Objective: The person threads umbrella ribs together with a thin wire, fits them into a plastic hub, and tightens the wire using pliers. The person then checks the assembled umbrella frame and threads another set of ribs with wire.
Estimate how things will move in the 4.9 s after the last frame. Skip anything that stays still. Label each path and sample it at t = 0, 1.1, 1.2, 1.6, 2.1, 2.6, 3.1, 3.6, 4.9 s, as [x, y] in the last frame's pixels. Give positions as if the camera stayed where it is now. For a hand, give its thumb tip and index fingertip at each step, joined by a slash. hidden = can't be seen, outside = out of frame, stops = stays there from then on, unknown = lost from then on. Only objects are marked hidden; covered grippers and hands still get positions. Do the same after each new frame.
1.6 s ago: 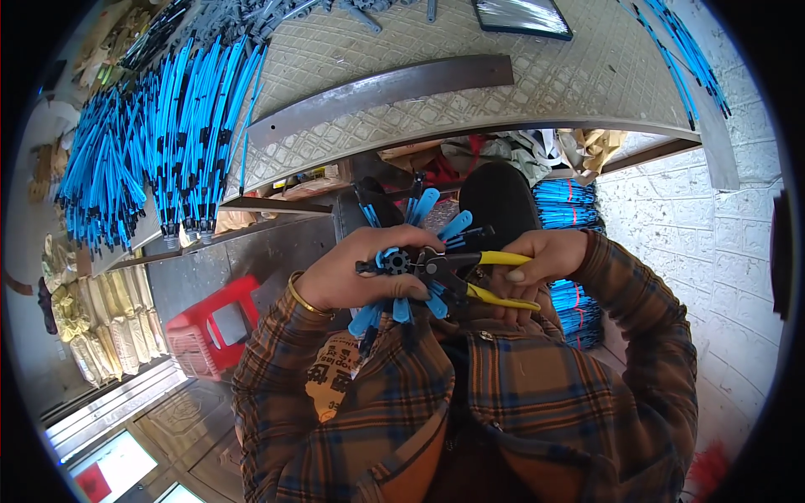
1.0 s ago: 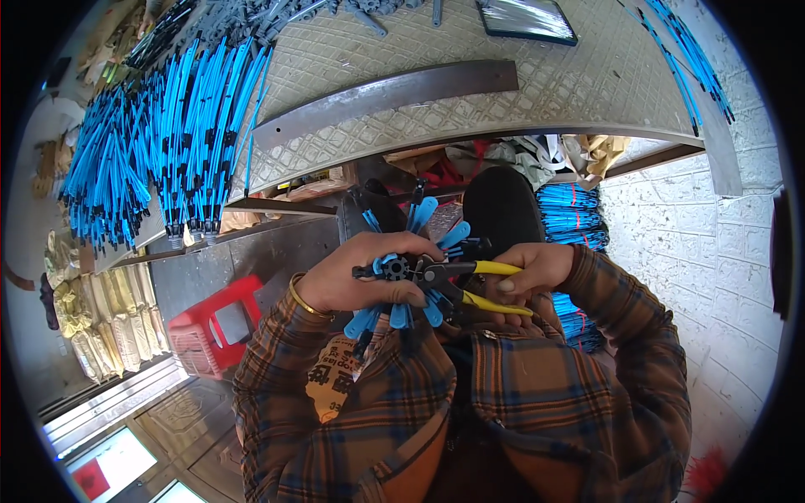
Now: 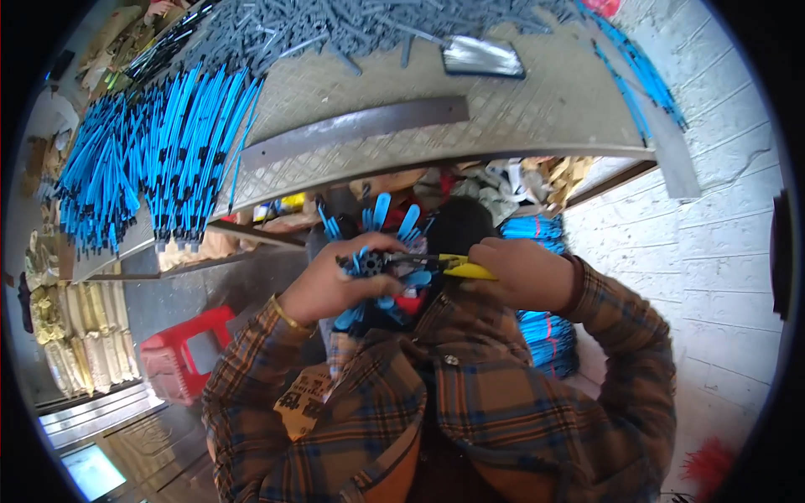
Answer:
yellow-handled pliers: [450, 265] [568, 107] stops
assembled blue umbrella frame: [374, 262] [291, 120] [240, 115] [201, 139] [202, 135] [224, 139] stops
bunch of blue umbrella ribs: [624, 94] [624, 94] [624, 94] [624, 94] [624, 94] [624, 94] [626, 85] [574, 83] [365, 176]
left hand: [394, 289]/[401, 252] [87, 183]/[94, 156] [115, 175]/[121, 158] [177, 191]/[163, 169] [181, 173]/[148, 149] [761, 198]/[702, 283] [626, 109]/[612, 109] [549, 66]/[548, 67] [350, 159]/[347, 155]
right hand: [476, 287]/[482, 266] [273, 193]/[266, 182] [220, 155]/[220, 153] [191, 163]/[197, 172] [588, 96]/[591, 90] [633, 127]/[634, 125] [645, 140]/[647, 126] [632, 172]/[631, 153] [643, 104]/[645, 100]

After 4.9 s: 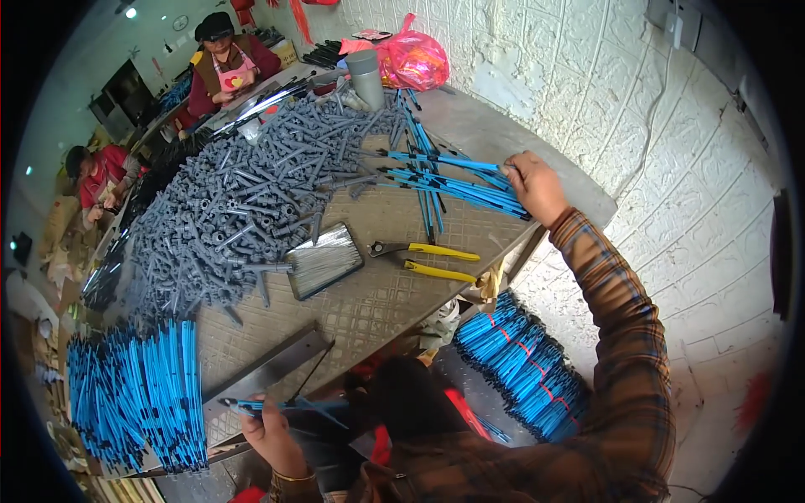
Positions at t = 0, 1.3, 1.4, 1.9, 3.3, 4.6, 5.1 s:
bunch of blue umbrella ribs: [283, 405] [285, 366] [282, 381] [273, 392] [288, 394] [286, 400] [292, 422]
left hand: [265, 400]/[261, 398] [257, 407]/[252, 400] [242, 406]/[239, 406] [230, 415]/[223, 424] [226, 406]/[225, 402] [214, 400]/[223, 396] [210, 432]/[225, 434]
right hand: [504, 173]/[506, 164] [417, 364]/[410, 361] [394, 389]/[388, 386] [350, 421]/[338, 404] [356, 414]/[352, 412] [367, 416]/[362, 412] [391, 431]/[399, 434]

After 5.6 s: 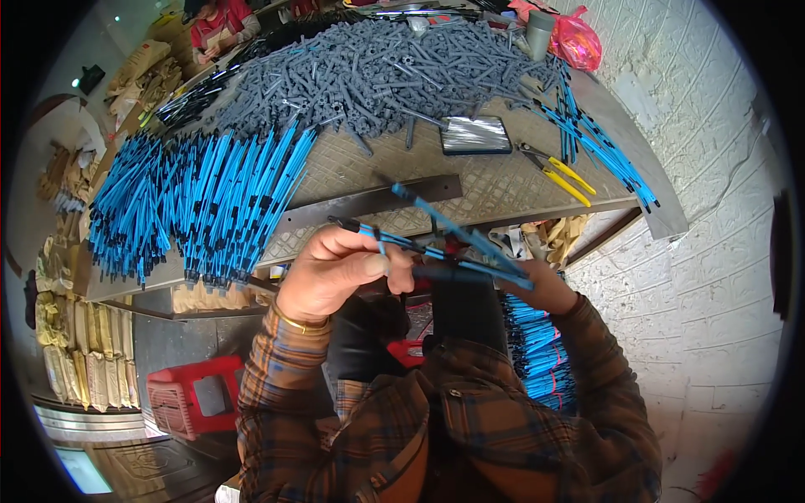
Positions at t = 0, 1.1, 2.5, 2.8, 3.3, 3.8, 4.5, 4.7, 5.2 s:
bunch of blue umbrella ribs: [434, 249] [421, 257] [432, 188] [454, 203] [447, 224] [425, 194] [445, 215] [469, 218] [445, 217]
left hand: [357, 259]/[387, 258] [410, 257]/[400, 237] [420, 159]/[408, 152] [427, 178]/[427, 170] [449, 217]/[470, 201] [433, 167]/[420, 154] [425, 187]/[429, 171] [441, 211]/[451, 192] [453, 198]/[458, 183]
right hand: [500, 295]/[504, 294] [486, 304]/[482, 296] [513, 282]/[514, 275] [519, 255]/[519, 249] [604, 166]/[609, 166] [525, 284]/[534, 279] [548, 245]/[543, 227] [624, 180]/[628, 179] [603, 194]/[603, 197]

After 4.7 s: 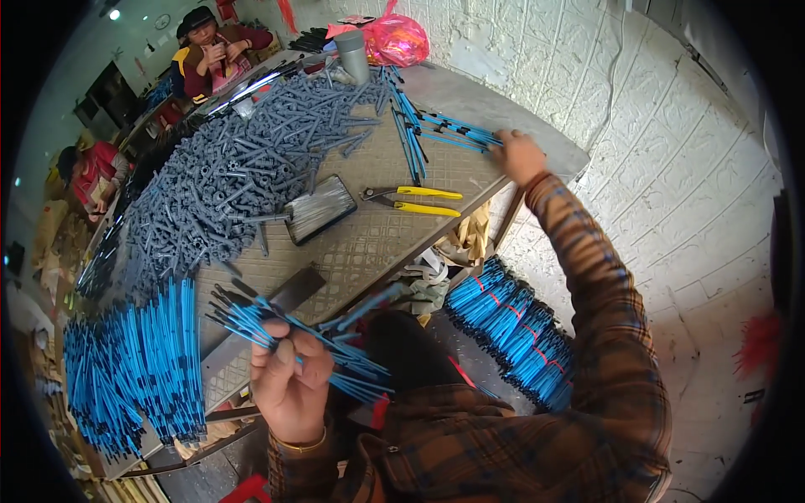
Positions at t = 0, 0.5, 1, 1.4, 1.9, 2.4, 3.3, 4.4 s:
bunch of blue umbrella ribs: [302, 340] [297, 333] [308, 295] [316, 327] [308, 330] [308, 319] [315, 316] [283, 352]
left hand: [273, 349]/[273, 327] [295, 313]/[293, 295] [294, 280]/[287, 273] [288, 320]/[287, 303] [299, 329]/[301, 295] [320, 309]/[314, 291] [281, 305]/[293, 284] [283, 357]/[284, 328]
right hand: [491, 156]/[496, 151] [467, 192]/[470, 194] [412, 335]/[398, 316] [489, 156]/[490, 143] [541, 157]/[535, 169] [453, 301]/[445, 306] [420, 355]/[415, 347] [447, 154]/[452, 153]

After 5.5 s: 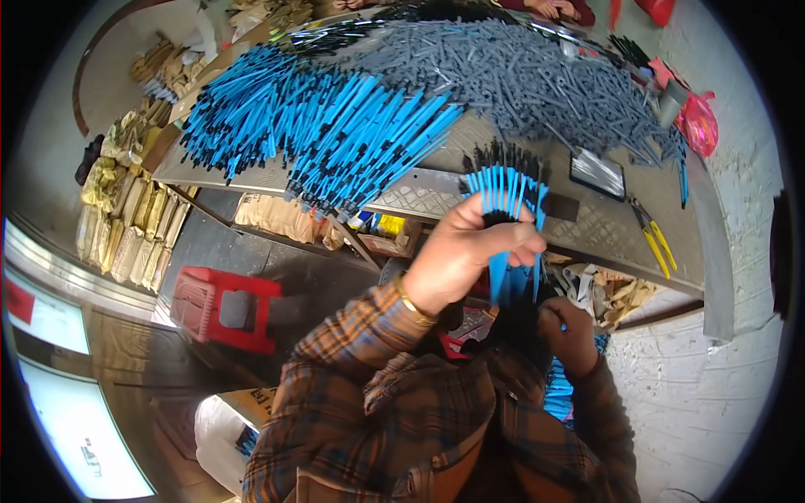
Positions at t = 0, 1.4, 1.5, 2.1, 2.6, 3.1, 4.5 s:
bunch of blue umbrella ribs: [508, 220] [404, 290] [396, 267] [466, 220] [469, 215] stops
thin metal wire: hidden hidden hidden hidden [582, 161] [504, 189] [480, 193]
left hand: [517, 231]/[524, 215] [443, 306]/[440, 311] [449, 302]/[450, 298] [466, 268]/[484, 239] [477, 231]/[486, 217] [481, 226]/[487, 214] [481, 234]/[490, 222]
right hand: [543, 316]/[544, 311] [484, 253]/[436, 241] [498, 186]/[445, 194] [594, 174]/[597, 173] [594, 168]/[598, 166] [528, 198]/[518, 183] [508, 204]/[499, 192]

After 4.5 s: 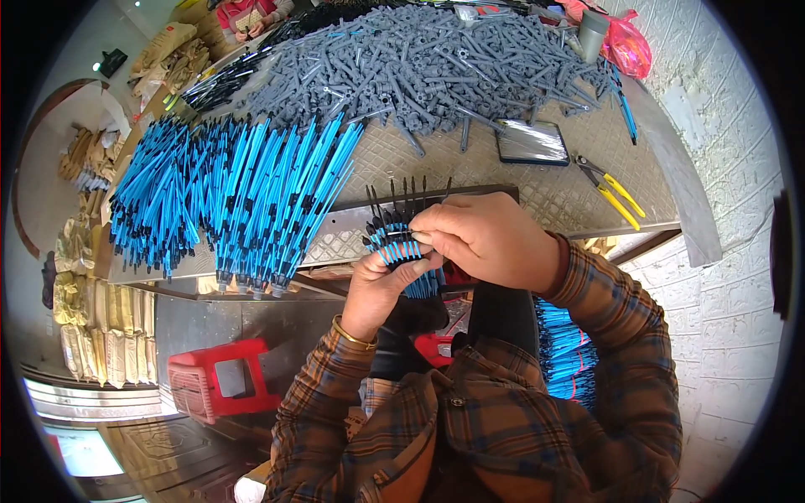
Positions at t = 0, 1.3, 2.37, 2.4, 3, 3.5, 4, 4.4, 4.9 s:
thin metal wire: [402, 234] [400, 249] [401, 235] [399, 236] [403, 235] [403, 241] [404, 247] [408, 255] [410, 263]
thin metal wire: hidden hidden hidden hidden [444, 213] [433, 222] [427, 223] [419, 227] [411, 232]
right hand: [437, 237]/[423, 225] [437, 253]/[428, 241] [529, 141]/[532, 138] [530, 141]/[533, 139] [478, 216]/[457, 202] [466, 231]/[442, 217] [465, 234]/[441, 220] [448, 243]/[428, 219] [432, 246]/[411, 227]

